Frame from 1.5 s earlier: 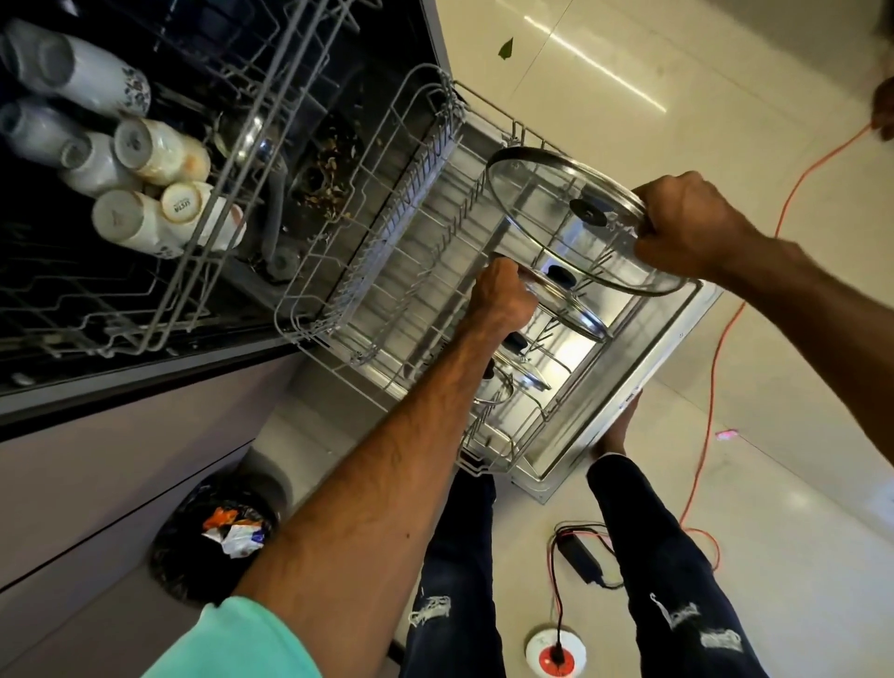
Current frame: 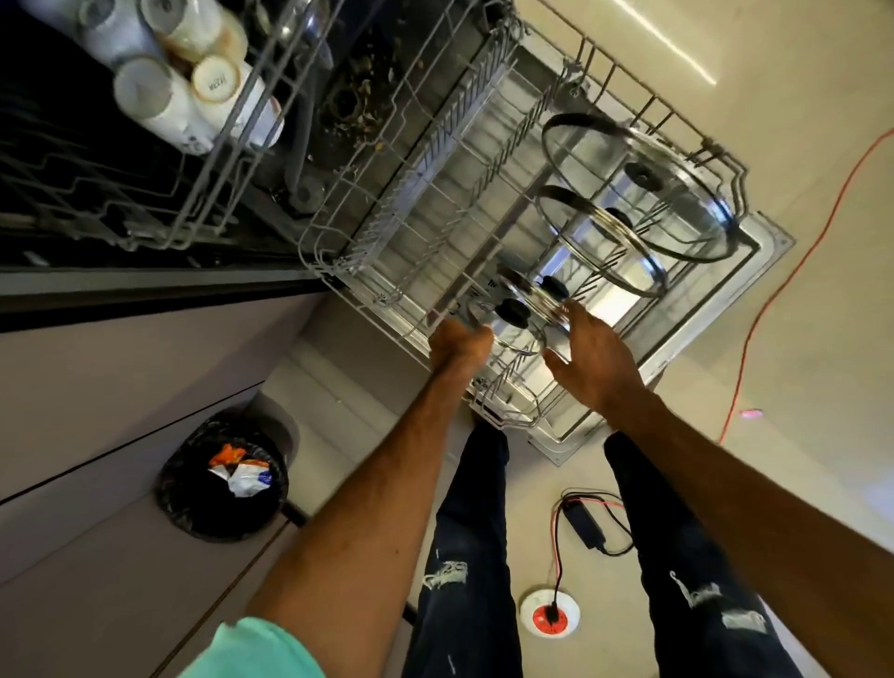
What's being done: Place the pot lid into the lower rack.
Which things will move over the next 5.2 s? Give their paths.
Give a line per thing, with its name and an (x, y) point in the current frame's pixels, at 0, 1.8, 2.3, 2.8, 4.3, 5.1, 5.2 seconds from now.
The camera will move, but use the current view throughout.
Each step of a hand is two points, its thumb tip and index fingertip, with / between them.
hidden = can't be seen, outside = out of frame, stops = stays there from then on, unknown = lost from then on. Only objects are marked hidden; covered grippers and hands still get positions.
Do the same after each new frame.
small glass pot lid: (539, 296) (547, 255) (573, 258) (561, 274) stops
smallest glass pot lid: (504, 324) hidden (501, 324) (502, 328) (533, 306) (530, 316) (530, 316)
right hand: (547, 348)/(564, 308) (583, 258)/(589, 255) (614, 264)/(621, 258) (597, 286)/(602, 285) (557, 311)/(558, 311) (564, 382)/(545, 363) (566, 404)/(541, 386)

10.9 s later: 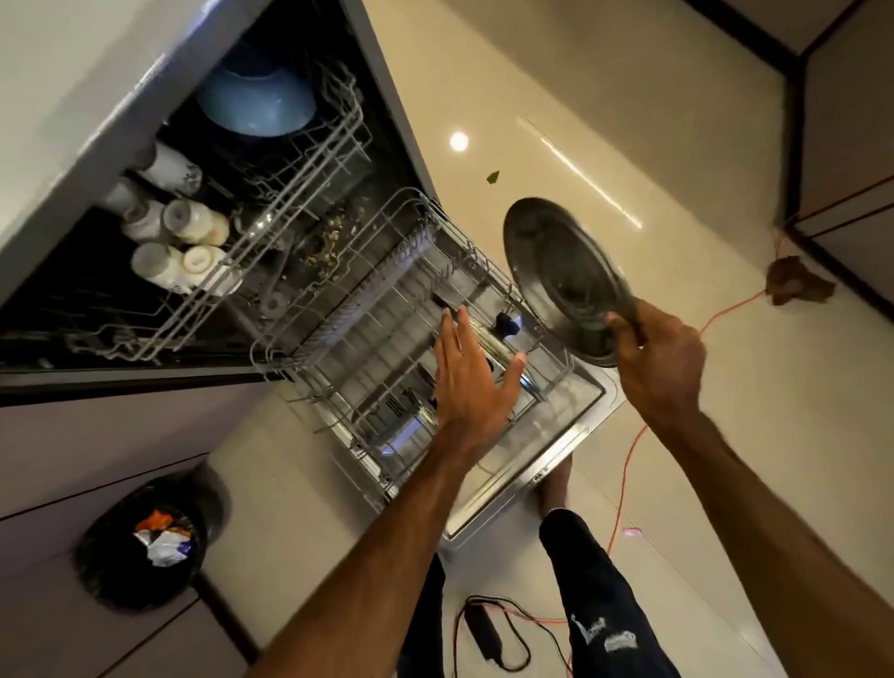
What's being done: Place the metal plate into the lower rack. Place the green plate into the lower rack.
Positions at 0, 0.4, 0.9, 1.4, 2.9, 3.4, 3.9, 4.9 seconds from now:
round metal plate: (570, 281) (534, 298) (522, 311) (527, 317) (547, 295) stops
left hand: (525, 354)/(460, 307) (519, 363)/(469, 314) (512, 359)/(468, 315) (510, 360)/(468, 316) outside outside outside outside
right hand: (620, 313)/(616, 296) (573, 311)/(565, 300) (530, 313)/(545, 313) (543, 319)/(552, 316) outside outside outside outside

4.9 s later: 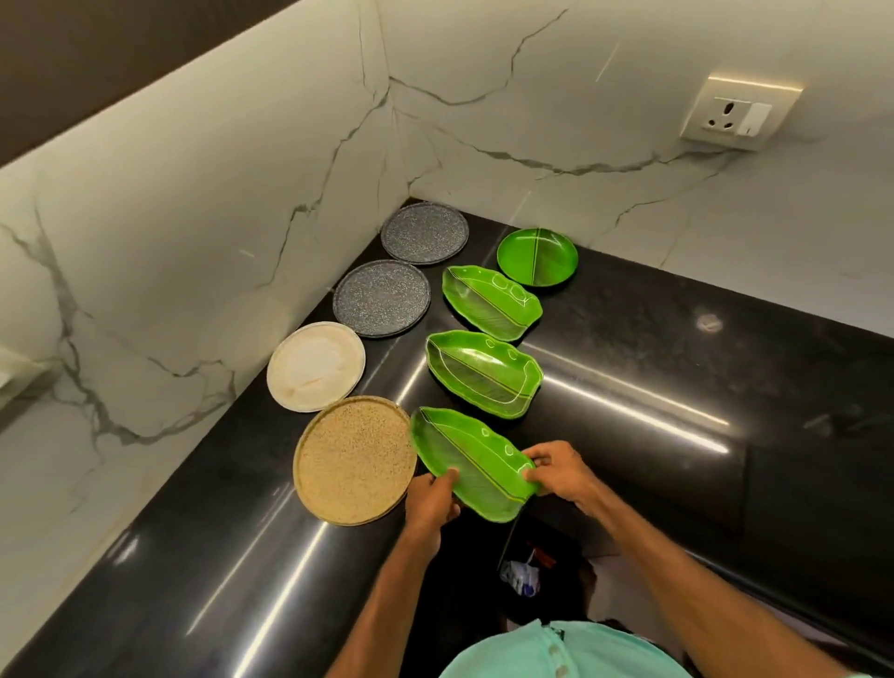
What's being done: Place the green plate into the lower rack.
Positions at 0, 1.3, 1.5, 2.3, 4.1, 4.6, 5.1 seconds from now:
green leaf-shaped plate: (474, 463) (663, 503) (721, 562) outside outside outside outside
green leaf-shaped plate: (483, 372) (565, 446) (619, 496) outside outside outside outside
left hand: (457, 476)/(458, 485) (560, 464)/(573, 462) (609, 506)/(623, 507) outside outside unknown
right hand: (529, 483)/(519, 469) (638, 523)/(632, 520) (687, 592)/(683, 585) outside outside outside outside

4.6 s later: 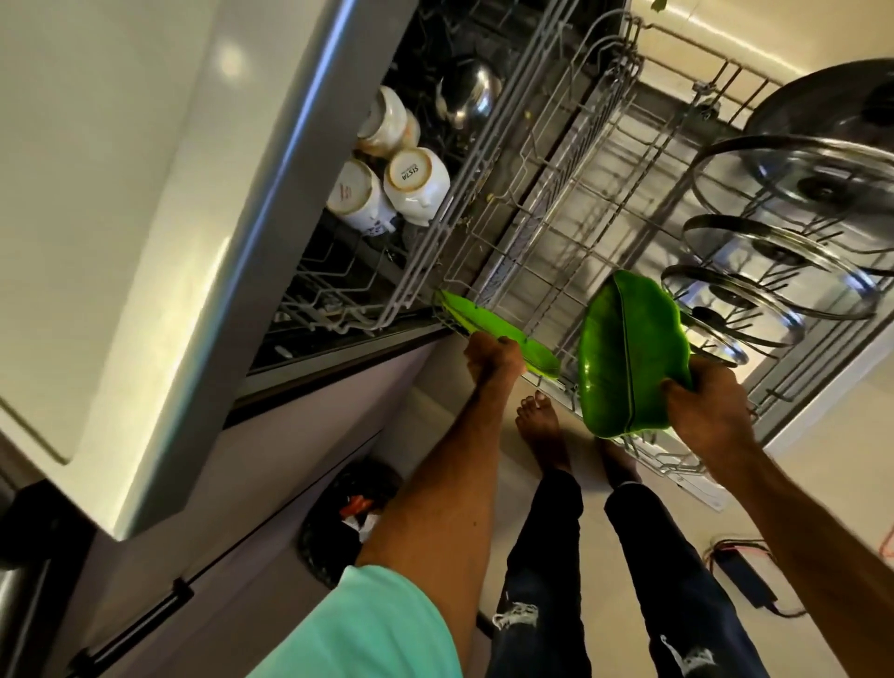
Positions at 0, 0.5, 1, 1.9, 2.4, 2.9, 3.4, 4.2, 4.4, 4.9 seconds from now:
green leaf-shaped plate: (633, 354) (627, 355) (618, 358) (528, 299) (500, 298) (490, 303) (492, 298) (490, 294) (489, 284) (521, 289)
green leaf-shaped plate: (497, 337) (501, 337) (506, 321) (486, 311) (498, 323) stops
right hand: (672, 389)/(666, 391) (663, 390)/(661, 394) (657, 396)/(648, 390) (526, 374)/(520, 339) (550, 320)/(526, 310) (524, 349)/(521, 323) (536, 334)/(533, 322) (537, 327)/(533, 320) (529, 315)/(527, 311) (559, 311)/(556, 306)

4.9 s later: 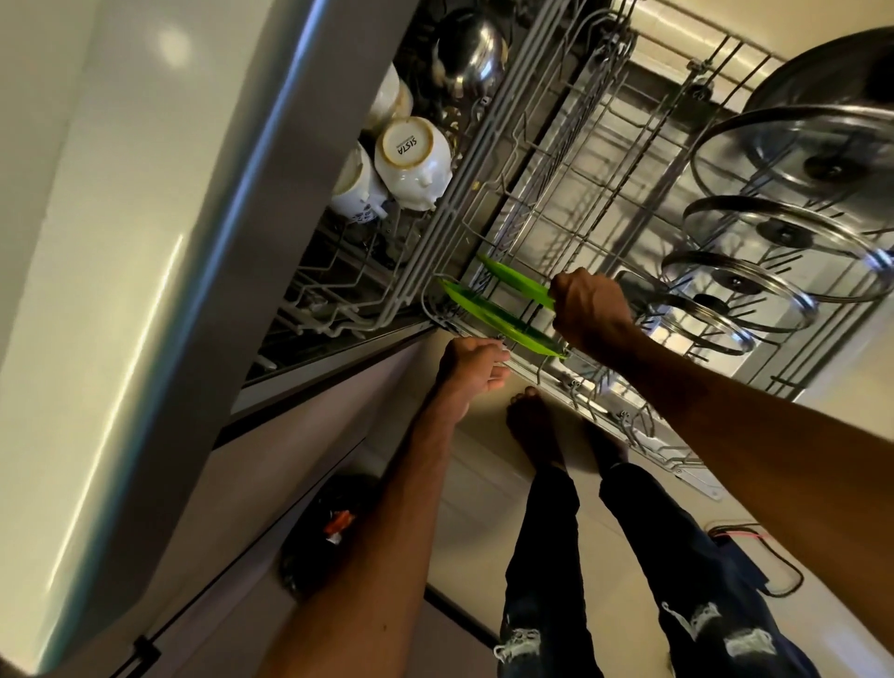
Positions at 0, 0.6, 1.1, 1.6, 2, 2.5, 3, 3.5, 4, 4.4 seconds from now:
green leaf-shaped plate: (520, 281) (499, 267) (515, 279) stops
left hand: (498, 350)/(503, 345) (491, 360)/(498, 356) (495, 372)/(505, 370) outside outside outside outside outside outside outside
right hand: (566, 303)/(561, 298) (537, 291)/(534, 284) (569, 325)/(573, 312) outside outside outside outside outside outside outside

